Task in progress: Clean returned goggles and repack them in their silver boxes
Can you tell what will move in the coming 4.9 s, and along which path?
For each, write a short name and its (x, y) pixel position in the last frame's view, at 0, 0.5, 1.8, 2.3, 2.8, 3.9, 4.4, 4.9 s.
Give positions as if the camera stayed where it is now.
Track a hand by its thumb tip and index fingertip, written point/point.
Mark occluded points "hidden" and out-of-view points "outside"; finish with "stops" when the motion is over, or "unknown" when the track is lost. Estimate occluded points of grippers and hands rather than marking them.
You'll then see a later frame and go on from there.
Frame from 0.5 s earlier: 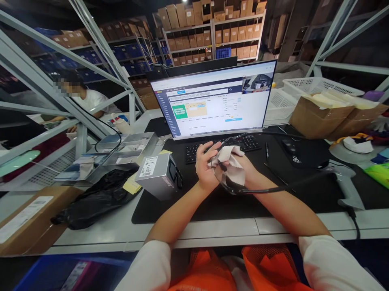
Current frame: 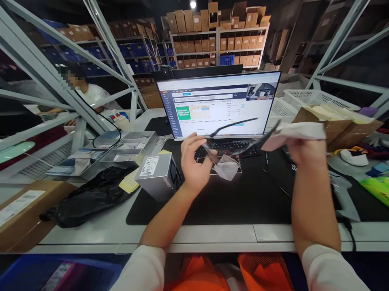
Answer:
clear goggles with black arms: (225, 148) (232, 163) (234, 167) (229, 164) (226, 164) (227, 163) (231, 167) (229, 166)
pale cleaning cloth: (244, 169) (253, 171) (253, 173) (238, 174) (232, 168) (242, 169) (242, 174) (240, 172)
left hand: (215, 151)/(209, 143) (218, 159)/(229, 150) (225, 163)/(229, 152) (228, 164)/(232, 156) (227, 160)/(230, 155) (228, 163)/(229, 155) (234, 168)/(235, 161) (231, 165)/(232, 160)

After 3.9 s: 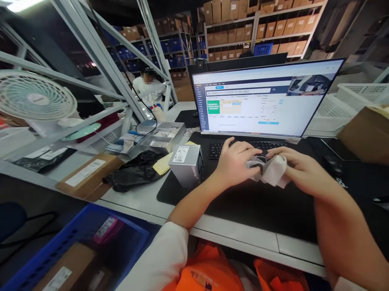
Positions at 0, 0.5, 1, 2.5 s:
clear goggles with black arms: (258, 162) (261, 167) (260, 165) (260, 153)
pale cleaning cloth: (275, 171) (273, 177) (272, 173) (284, 154)
left hand: (259, 163)/(261, 154) (264, 168)/(267, 161) (262, 165)/(264, 160) (251, 152)/(253, 145)
right hand: (272, 163)/(268, 166) (271, 165)/(271, 176) (274, 166)/(267, 171) (286, 145)/(277, 136)

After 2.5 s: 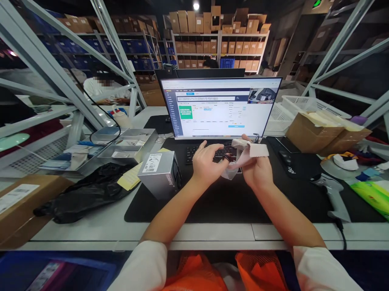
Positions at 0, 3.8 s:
clear goggles with black arms: (230, 154) (236, 165)
pale cleaning cloth: (248, 153) (239, 173)
left hand: (222, 154)/(223, 148) (237, 167)/(239, 160)
right hand: (249, 145)/(242, 138) (233, 166)/(229, 171)

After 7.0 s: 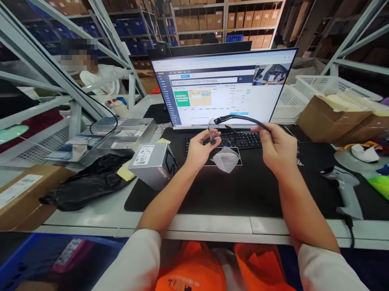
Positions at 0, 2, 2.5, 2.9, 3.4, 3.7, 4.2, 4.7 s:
clear goggles with black arms: (225, 129) (207, 132) (217, 129) (222, 129) (213, 125) (221, 131) (242, 172) (239, 153)
translucent white protective sleeve: (226, 160) (276, 158) (237, 159) (233, 157) (229, 154) (234, 155) (235, 157) (218, 122)
left hand: (222, 138)/(218, 132) (215, 135)/(212, 124) (217, 138)/(211, 139) (220, 136)/(215, 139) (217, 136)/(209, 136) (222, 141)/(215, 134) (239, 170)/(236, 159) (228, 152)/(221, 152)
right hand: (260, 131)/(253, 123) (286, 161)/(293, 168) (240, 154)/(247, 166) unknown

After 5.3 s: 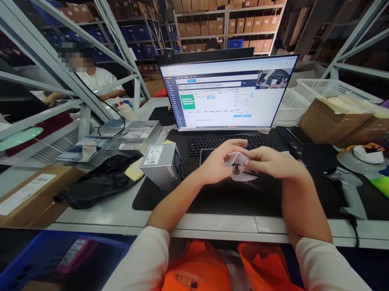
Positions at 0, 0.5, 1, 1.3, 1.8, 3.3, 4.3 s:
clear goggles with black arms: (239, 168) (245, 142) (242, 138) (240, 144) (235, 145) hidden hidden
translucent white protective sleeve: (239, 166) (245, 150) (239, 153) (229, 158) (232, 159) (251, 149) (248, 166)
gray pouch with blue drawstrings: hidden hidden hidden hidden hidden (227, 142) (226, 164)
left hand: (246, 170)/(246, 153) (236, 154)/(241, 151) (226, 145)/(227, 147) (226, 147)/(226, 149) (225, 148)/(224, 153) (223, 138)/(218, 138) (222, 153)/(228, 154)
right hand: (242, 164)/(247, 171) (249, 138)/(253, 145) (241, 136)/(249, 148) (238, 139)/(247, 149) (239, 140)/(248, 149) (245, 138)/(233, 134) (237, 153)/(245, 167)

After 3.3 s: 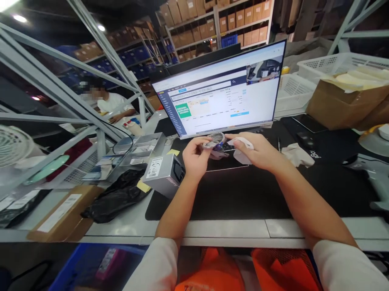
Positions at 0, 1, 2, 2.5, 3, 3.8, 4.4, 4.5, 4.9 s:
translucent white protective sleeve: (243, 150) (239, 170) (264, 152) (263, 142) (236, 141) (224, 149) (227, 146) (224, 151) (224, 152)
gray pouch with blue drawstrings: (216, 147) (218, 170) (224, 157) (235, 182) (211, 166) (209, 167) (221, 160) (220, 161) (222, 158)
left hand: (212, 144)/(208, 144) (214, 159)/(218, 159) (222, 162)/(222, 165) (230, 180)/(228, 176) (211, 153)/(213, 157) (204, 144)/(202, 143) (209, 146)/(207, 157) (216, 153)/(213, 164) (216, 152)/(216, 154)
right hand: (233, 141)/(224, 138) (226, 159)/(239, 170) (270, 117)/(263, 130) (296, 110)/(281, 127) (251, 127)/(238, 126) (232, 141)/(224, 142) (229, 144)/(230, 151) (224, 150)/(227, 156) (224, 154)/(228, 156)

